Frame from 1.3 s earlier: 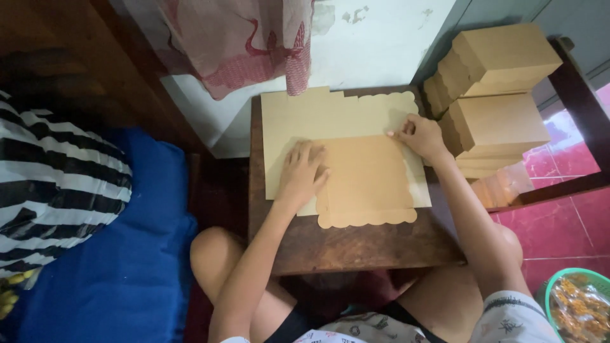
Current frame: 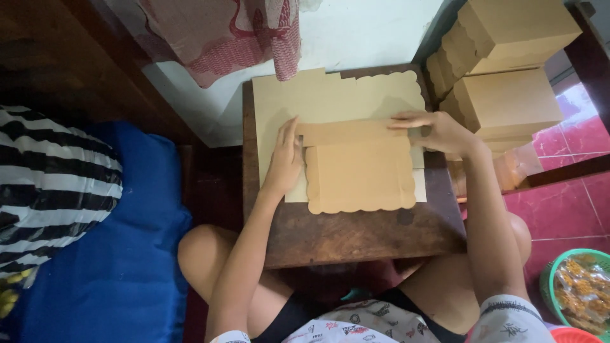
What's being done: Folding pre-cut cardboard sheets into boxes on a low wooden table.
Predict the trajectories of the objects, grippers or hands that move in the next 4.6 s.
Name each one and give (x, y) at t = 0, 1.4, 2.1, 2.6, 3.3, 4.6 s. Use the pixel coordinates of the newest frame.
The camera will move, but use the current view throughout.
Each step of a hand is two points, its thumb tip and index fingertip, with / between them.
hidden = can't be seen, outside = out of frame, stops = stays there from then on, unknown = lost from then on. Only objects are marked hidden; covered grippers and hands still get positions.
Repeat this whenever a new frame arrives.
pre-cut cardboard box sheet with scalloped edges: (356, 160) (353, 143) (351, 146) (353, 148) (342, 146) (338, 147)
left hand: (294, 144)/(299, 117) (326, 159)/(315, 136) (323, 151)/(307, 122) (319, 146)/(313, 128) (310, 149)/(304, 128) (346, 180)/(333, 138)
right hand: (411, 144)/(389, 121) (407, 112)/(406, 100) (414, 118)/(414, 107) (415, 115)/(417, 94) (419, 115)/(416, 104) (387, 137)/(395, 124)

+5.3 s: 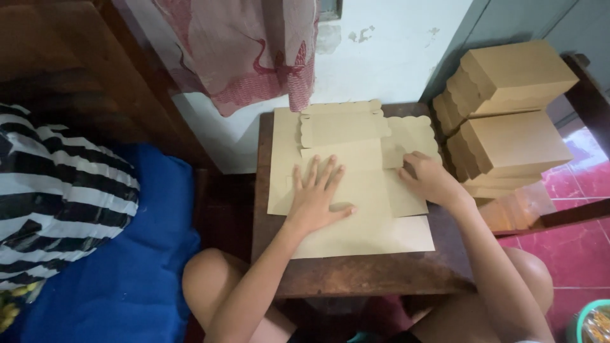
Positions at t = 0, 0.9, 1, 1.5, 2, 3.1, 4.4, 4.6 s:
left hand: (355, 210)/(343, 169) (357, 211)/(345, 170) (356, 210)/(344, 171) (355, 209)/(346, 170) (368, 232)/(380, 188) (371, 229)/(373, 202) stops
right hand: (398, 170)/(403, 168) (406, 164)/(407, 150) (402, 163)/(407, 154) (404, 169)/(390, 157) (397, 175)/(380, 161) (388, 175)/(388, 171) (390, 205)/(391, 202) (395, 212)/(396, 210)

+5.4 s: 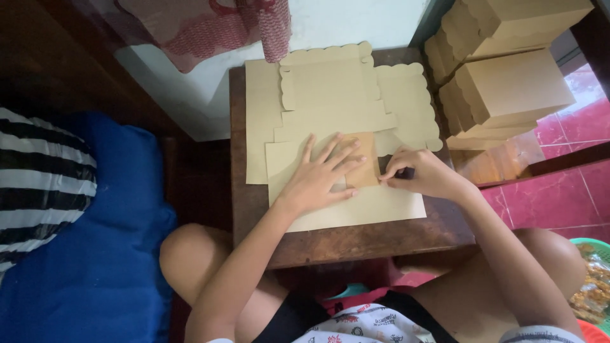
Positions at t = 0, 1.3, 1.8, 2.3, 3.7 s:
left hand: (358, 192)/(362, 164) (362, 189)/(358, 161) (361, 188)/(359, 159) (360, 182)/(355, 140) (284, 149)/(275, 128)
right hand: (386, 185)/(385, 182) (369, 151)/(373, 145) (378, 175)/(387, 177) (365, 177)/(383, 178) (317, 194)/(307, 146)

